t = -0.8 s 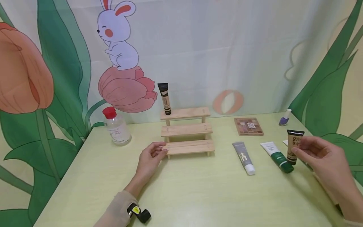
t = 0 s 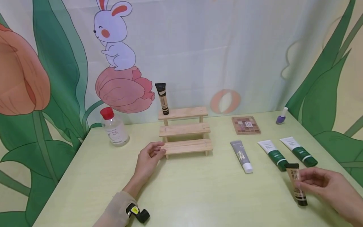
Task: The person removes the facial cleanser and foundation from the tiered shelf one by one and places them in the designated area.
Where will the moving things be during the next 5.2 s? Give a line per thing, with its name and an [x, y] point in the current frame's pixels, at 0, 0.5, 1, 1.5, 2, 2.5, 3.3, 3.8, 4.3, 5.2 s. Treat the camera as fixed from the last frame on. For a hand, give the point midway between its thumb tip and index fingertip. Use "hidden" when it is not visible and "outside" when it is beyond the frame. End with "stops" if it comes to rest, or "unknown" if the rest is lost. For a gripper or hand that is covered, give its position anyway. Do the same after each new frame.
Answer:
dark gold foundation tube with black cap: [297, 184] [296, 195] [298, 195] [296, 192] stops
slim beige and black foundation tube: [163, 99] [163, 99] [163, 99] [163, 99] [163, 99] [163, 99] [163, 99] [164, 99] [168, 97] [211, 103]
right hand: [285, 173] [282, 181] [285, 181] [288, 156] [254, 124] [205, 104] [168, 99] [164, 99] [168, 98] [206, 104]

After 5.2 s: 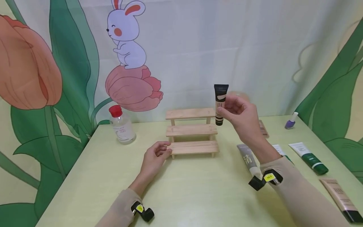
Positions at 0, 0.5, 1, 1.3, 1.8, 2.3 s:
slim beige and black foundation tube: [220, 105] [249, 113] [264, 129] [266, 139] [271, 162] hidden
right hand: [216, 106] [243, 114] [257, 126] [259, 135] [264, 154] unknown

